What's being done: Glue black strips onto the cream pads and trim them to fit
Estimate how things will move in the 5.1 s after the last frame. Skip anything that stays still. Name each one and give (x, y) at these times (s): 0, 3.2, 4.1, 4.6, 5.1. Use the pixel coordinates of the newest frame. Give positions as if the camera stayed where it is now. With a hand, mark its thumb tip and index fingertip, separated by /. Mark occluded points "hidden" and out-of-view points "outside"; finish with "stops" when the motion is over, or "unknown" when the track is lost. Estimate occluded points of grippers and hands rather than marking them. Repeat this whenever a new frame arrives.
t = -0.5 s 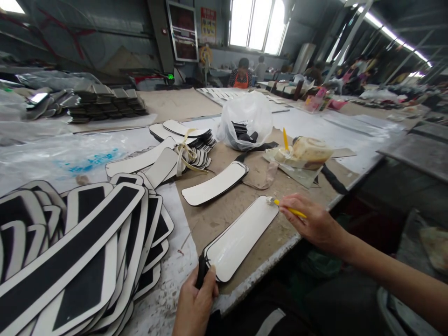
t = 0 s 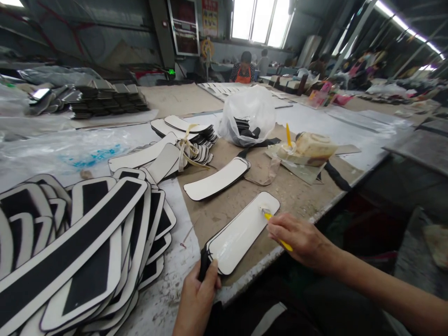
yellow-handled glue brush: (277, 231) (313, 282) (305, 215) (232, 232) (227, 233)
black strip: hidden (286, 271) (290, 216) (254, 248) (250, 245)
bunch of black strips: (204, 264) (268, 285) (222, 316) (196, 267) (195, 264)
left hand: (217, 258)/(217, 281) (286, 277)/(288, 287) (239, 298)/(241, 312) (214, 258)/(212, 271) (213, 255)/(211, 272)
right hand: (277, 237)/(266, 237) (284, 253)/(285, 265) (278, 210)/(283, 215) (223, 248)/(231, 249) (220, 246)/(223, 246)

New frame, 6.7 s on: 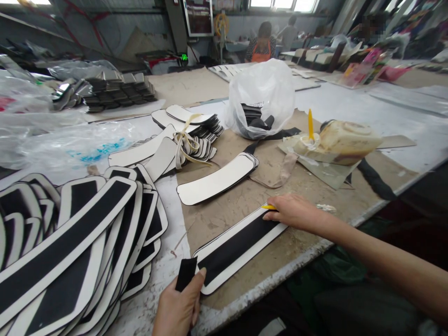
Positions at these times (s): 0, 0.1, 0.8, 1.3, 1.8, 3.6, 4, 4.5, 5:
yellow-handled glue brush: (287, 207) (287, 207) (307, 210) (324, 235) (327, 242) (338, 296) (345, 297) (338, 292) (330, 291)
curved cream pad: (239, 245) (239, 245) (239, 245) (244, 246) (247, 244) (247, 285) stops
black strip: (239, 245) (240, 245) (244, 246) (244, 247) (246, 244) (247, 285) stops
bunch of black strips: (186, 275) (186, 275) (187, 275) (184, 279) (168, 294) hidden (159, 314) (158, 321) (160, 326)
left hand: (205, 263)/(196, 293) (205, 263)/(196, 291) (206, 266)/(198, 297) (203, 270)/(195, 301) (186, 280)/(184, 287) unknown
right hand: (266, 215)/(272, 212) (266, 216)/(273, 212) (289, 206)/(290, 211) (284, 210)/(299, 220) (286, 216)/(312, 223) (306, 259)/(310, 267) (317, 250)/(321, 270) (305, 251)/(319, 270) (292, 250)/(307, 264)

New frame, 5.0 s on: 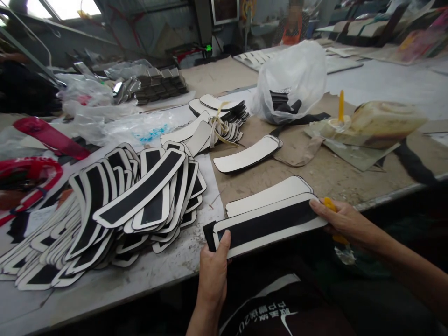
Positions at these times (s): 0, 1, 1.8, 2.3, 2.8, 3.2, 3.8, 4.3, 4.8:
yellow-handled glue brush: (338, 231) (335, 227) (331, 231) (331, 233) (332, 225) (333, 218) (342, 217) (342, 230) (319, 214)
bunch of black strips: (209, 236) (205, 232) (201, 238) (200, 237) (203, 235) (206, 235) (210, 236) (214, 234) (207, 239)
left hand: (229, 229)/(227, 227) (218, 224)/(223, 234) (218, 231)/(217, 232) (213, 232)/(215, 239) (219, 229)/(217, 226) (228, 229)/(220, 224) (232, 230)/(224, 223) (232, 232)/(229, 229) (229, 231)/(223, 246)
right hand: (308, 203)/(321, 217) (304, 205)/(307, 213) (300, 211)/(303, 217) (300, 210)/(303, 217) unknown

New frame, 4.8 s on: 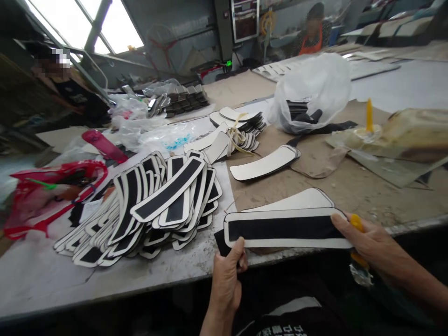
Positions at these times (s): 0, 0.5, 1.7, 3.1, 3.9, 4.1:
yellow-handled glue brush: (337, 229) (309, 210) (288, 224) (360, 234) (351, 221) (346, 220)
curved cream pad: (287, 229) hidden (303, 281) (280, 229) (275, 226) (274, 228)
black strip: (287, 229) hidden (303, 281) (280, 229) (275, 226) (274, 228)
bunch of black strips: (221, 243) hidden (240, 239) (211, 233) (211, 240) (215, 237)

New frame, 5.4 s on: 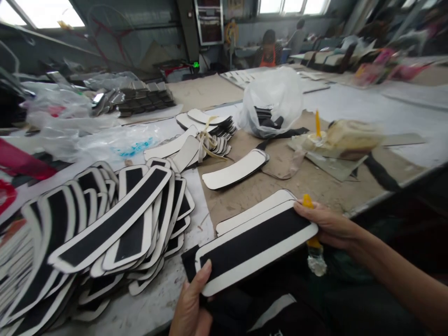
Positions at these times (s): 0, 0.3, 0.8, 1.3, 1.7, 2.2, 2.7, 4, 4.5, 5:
yellow-handled glue brush: (313, 237) (321, 230) (322, 233) (322, 232) (323, 224) (324, 225) (321, 241) (360, 132) (331, 119) (367, 134)
curved cream pad: (253, 245) (250, 243) (263, 241) (264, 242) (262, 239) (263, 240) (267, 242) (107, 220) stops
black strip: (253, 245) (250, 243) (263, 241) (264, 242) (262, 239) (263, 240) (267, 242) (107, 220) stops
bunch of black strips: (190, 263) (190, 262) (193, 267) (195, 270) (197, 267) (197, 268) (194, 271) hidden hidden (214, 241)
left hand: (211, 259)/(206, 251) (215, 255)/(204, 246) (215, 260)/(212, 245) (216, 266)/(222, 258) (217, 261)/(225, 276) (219, 263)/(222, 279) (215, 266)/(221, 279) unknown
right hand: (292, 209)/(292, 214) (293, 208)/(296, 218) (293, 219)/(292, 219) (294, 219)/(293, 216) (292, 213)/(291, 215) (292, 214)/(289, 212) (298, 220)/(291, 210) (379, 97)/(350, 123) (324, 113)/(321, 110) (369, 125)/(367, 128)

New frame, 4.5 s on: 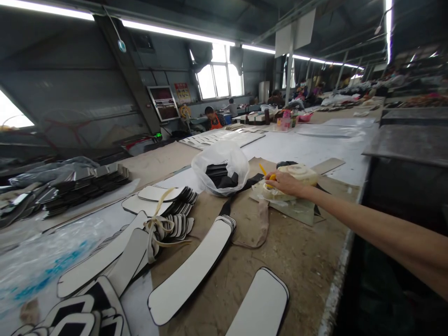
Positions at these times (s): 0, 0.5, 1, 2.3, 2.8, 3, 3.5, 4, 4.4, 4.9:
yellow-handled glue brush: (271, 178) (303, 188) outside hidden hidden hidden outside outside outside outside
right hand: (263, 175)/(260, 171) (299, 180)/(300, 183) outside outside unknown

